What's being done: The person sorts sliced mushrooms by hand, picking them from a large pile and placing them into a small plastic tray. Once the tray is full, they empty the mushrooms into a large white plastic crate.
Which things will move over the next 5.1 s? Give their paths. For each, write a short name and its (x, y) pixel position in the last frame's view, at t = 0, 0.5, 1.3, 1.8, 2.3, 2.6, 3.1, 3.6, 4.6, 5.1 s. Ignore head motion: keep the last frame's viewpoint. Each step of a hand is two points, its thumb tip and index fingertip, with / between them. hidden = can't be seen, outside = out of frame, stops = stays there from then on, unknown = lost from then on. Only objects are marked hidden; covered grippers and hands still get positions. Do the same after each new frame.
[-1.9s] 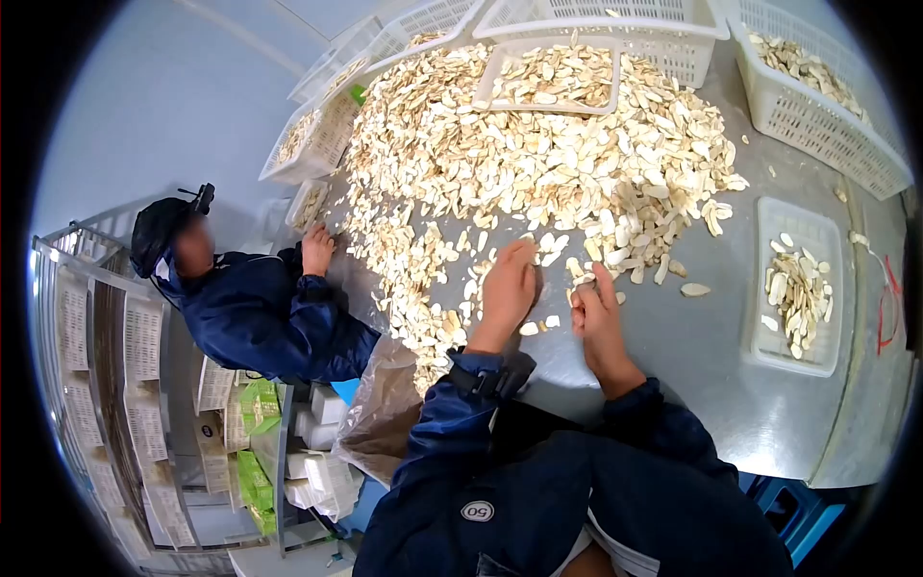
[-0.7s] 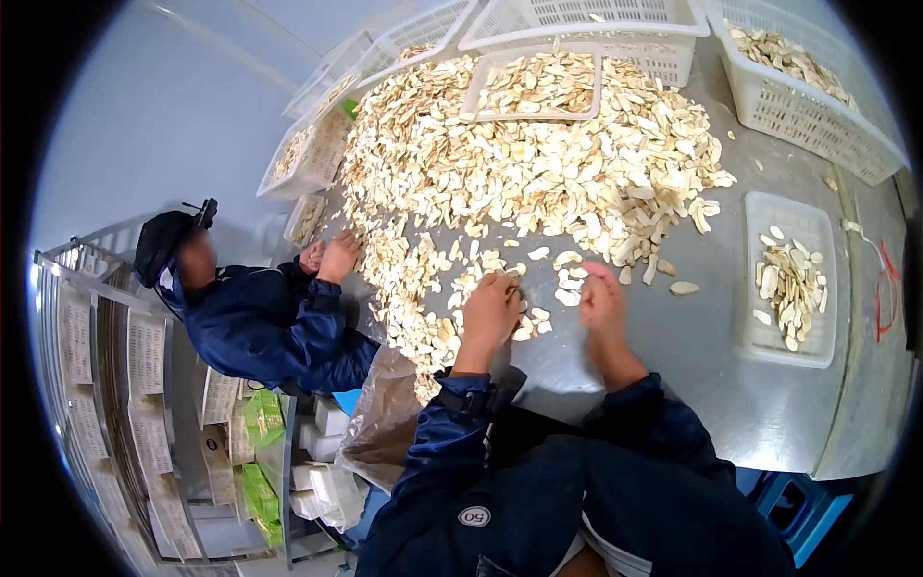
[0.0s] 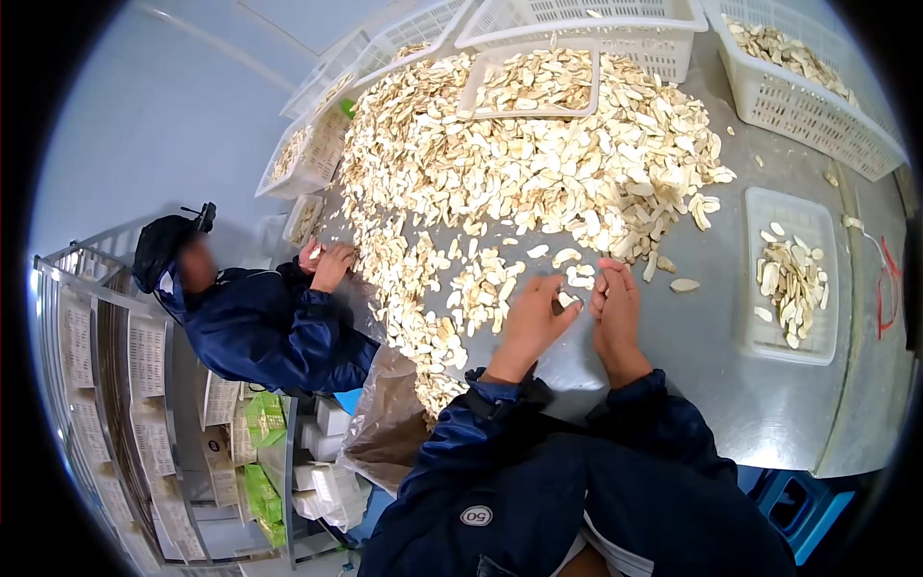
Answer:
handful of pale mushroom slices: (562, 300) (558, 300) (554, 304) (527, 356) (538, 374) (536, 376) (532, 378) (527, 382) (522, 371) (525, 372)
pale oval mushroom slice: hidden hidden hidden hidden hidden (569, 286) (536, 332) hidden hidden hidden
small bunch of mushroom slices: hidden hidden hidden hidden hidden hidden hidden hidden (513, 300) (505, 318)
left hand: (574, 304)/(563, 283) (565, 303)/(556, 288) (559, 307)/(555, 295) (529, 334)/(539, 328) (543, 357)/(554, 350) (539, 358)/(548, 353) (527, 353)/(538, 343) (529, 366)/(541, 355) (512, 345)/(530, 347) (517, 350)/(533, 347)
right hand: (606, 271)/(601, 263) (607, 271)/(602, 263) (601, 272)/(596, 264) (583, 275)/(571, 273) (563, 263)/(566, 252) (562, 274)/(579, 272) (534, 334)/(551, 344) (538, 147)/(534, 153) (490, 290)/(502, 303) (487, 269)/(483, 294)

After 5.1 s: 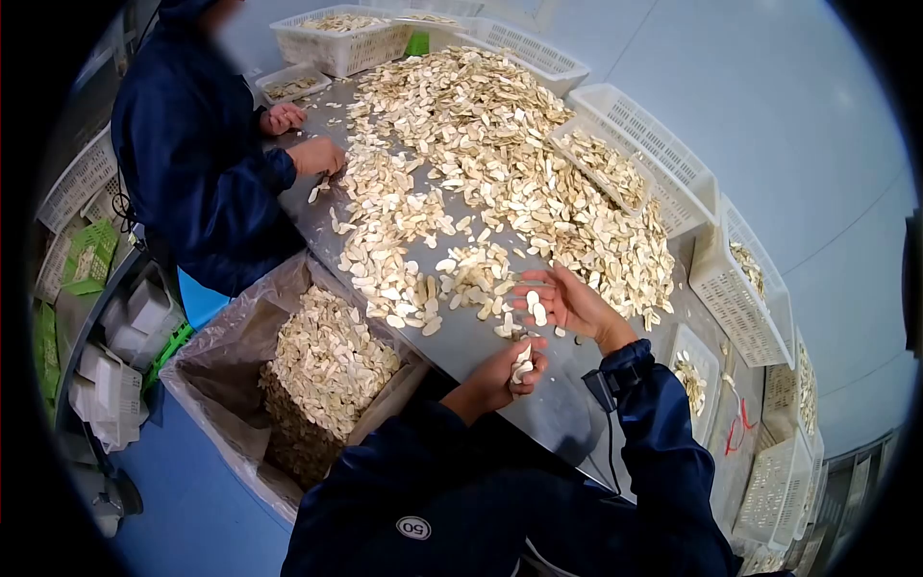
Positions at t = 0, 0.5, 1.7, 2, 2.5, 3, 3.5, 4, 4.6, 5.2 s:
small bunch of mushroom slices: (537, 309) (562, 311) hidden hidden hidden hidden hidden hidden hidden hidden
left hand: (528, 342)/(544, 345) (535, 346)/(547, 350) (533, 345)/(549, 358) (534, 350)/(548, 358) (535, 350)/(548, 362) (537, 350)/(549, 358) (538, 354)/(547, 367) (533, 353)/(547, 365) (538, 354)/(549, 367) (540, 365)/(550, 371)
right hand: (555, 262)/(525, 278) (569, 278)/(548, 287) (528, 304)/(522, 297) (507, 304)/(501, 299) (507, 314)/(508, 310) (526, 311)/(519, 312) (551, 310)/(549, 312) (544, 318)/(542, 314) (574, 311)/(568, 313) (572, 299)/(566, 303)

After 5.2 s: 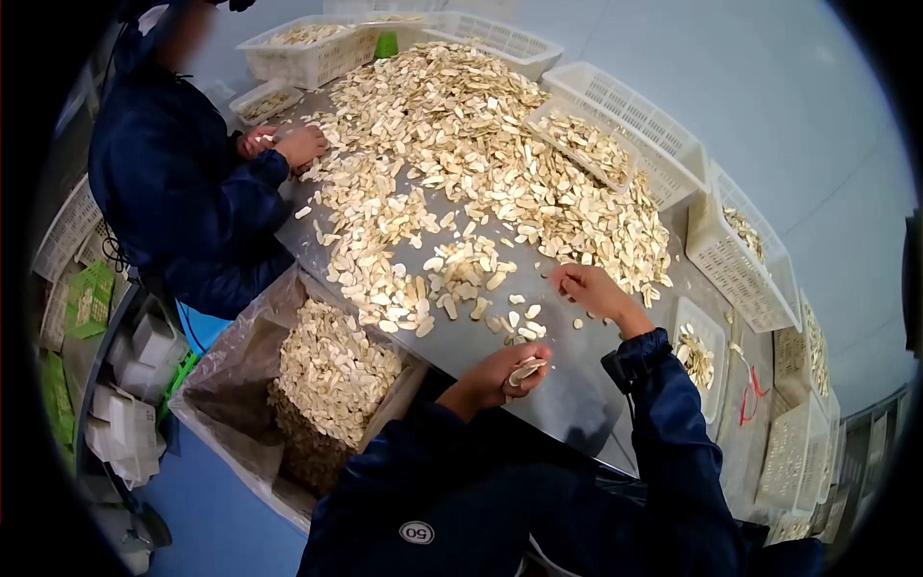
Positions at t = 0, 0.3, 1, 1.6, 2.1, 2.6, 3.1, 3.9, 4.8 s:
left hand: (536, 355)/(548, 360) (539, 368)/(548, 364) (535, 358)/(548, 354) (534, 355)/(549, 354) (526, 337)/(545, 342) (525, 339)/(545, 352) (531, 346)/(550, 349) stops
right hand: (563, 284)/(558, 289) (607, 285)/(604, 286) (570, 298)/(568, 299) (564, 298)/(555, 295) (568, 302)/(558, 290) (566, 298)/(561, 289) (561, 295)/(556, 285) (556, 307)/(552, 304) (560, 293)/(556, 290)

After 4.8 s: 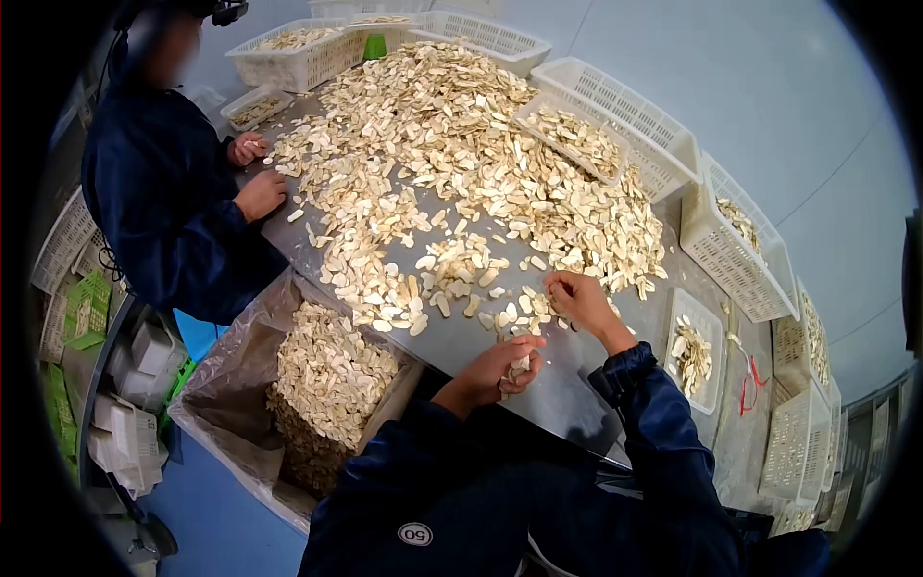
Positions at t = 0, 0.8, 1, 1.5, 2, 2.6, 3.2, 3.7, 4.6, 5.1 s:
right hand: (553, 287)/(548, 284) (534, 295)/(533, 299) (526, 307)/(523, 306) (521, 303)/(519, 287) (514, 311)/(509, 305) (547, 296)/(539, 293) (518, 312)/(513, 294) (535, 294)/(529, 291) (546, 284)/(531, 280) (543, 289)/(530, 283)

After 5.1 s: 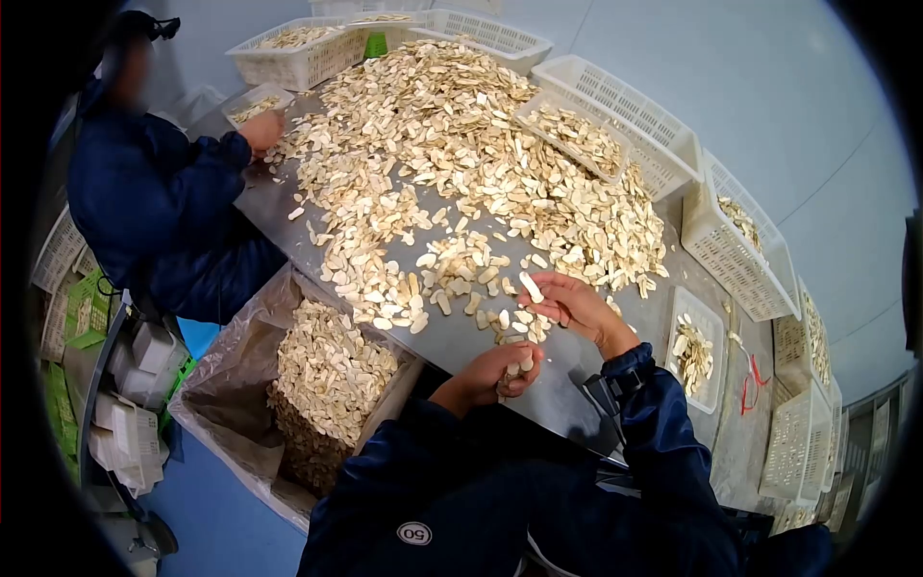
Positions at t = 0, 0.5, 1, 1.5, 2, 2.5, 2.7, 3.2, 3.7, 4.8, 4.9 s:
handful of pale mushroom slices: (518, 369) (517, 370) (518, 374) (510, 387) (505, 387) (502, 387) (503, 385) (502, 382) (508, 374) (523, 353) (529, 348)
dark-edged mushroom slice: hidden hidden hidden hidden hidden hidden hidden hidden (575, 318) (550, 316) (544, 318)
left hand: (527, 348)/(541, 360) (528, 351)/(543, 360) (530, 356)/(539, 368) (527, 374)/(530, 388) (521, 374)/(525, 389) (517, 370)/(522, 387) (515, 369)/(524, 382) (513, 365)/(525, 374) (512, 349)/(531, 357) (527, 330)/(539, 334) (538, 320)/(547, 326)
right hand: (544, 287)/(530, 281) (662, 180)/(653, 175) (570, 315)/(564, 302) (565, 308)/(560, 281) (634, 340)/(635, 323) (535, 335)/(533, 325) (542, 330)/(541, 321) (538, 336)/(537, 326) (579, 300)/(578, 303) (560, 323)/(553, 320) (556, 328)/(550, 322)

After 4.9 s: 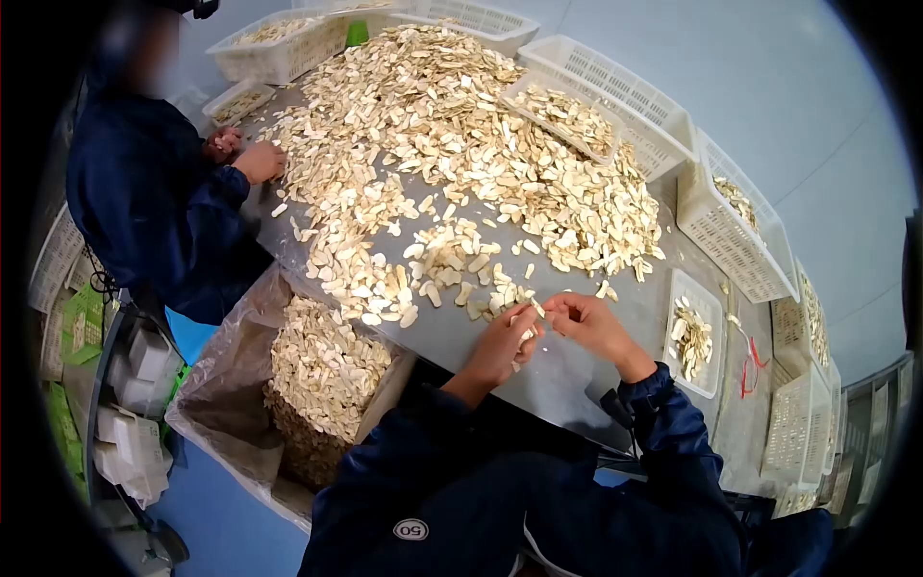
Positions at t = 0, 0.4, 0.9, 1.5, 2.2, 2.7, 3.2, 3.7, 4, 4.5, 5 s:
handful of pale mushroom slices: (524, 339) (526, 333) (526, 333) (531, 335) (533, 331) (544, 346) (547, 347) (542, 343) (531, 336) (530, 336) (533, 345)
dark-edged mushroom slice: (538, 307) (541, 308) (547, 314) (552, 316) (554, 319) (565, 334) (566, 335) (567, 332) (554, 328) (551, 323) (561, 330)
left hand: (531, 310)/(541, 315) (541, 309)/(544, 316) (543, 311)/(546, 321) (555, 322)/(552, 338) (557, 332)/(557, 337) (565, 348)/(558, 340) (567, 349)/(557, 342) (565, 344)/(561, 340) (549, 327)/(557, 328) (543, 324)/(555, 321) (541, 317)/(550, 325)
right hand: (551, 317)/(544, 311) (552, 317)/(547, 314) (563, 309)/(557, 294) (567, 317)/(552, 300) (567, 323)/(557, 309) (578, 339)/(566, 331) (576, 342)/(568, 335) (577, 336)/(569, 329) (577, 313)/(571, 311) (560, 331)/(557, 315) (570, 343)/(573, 324)

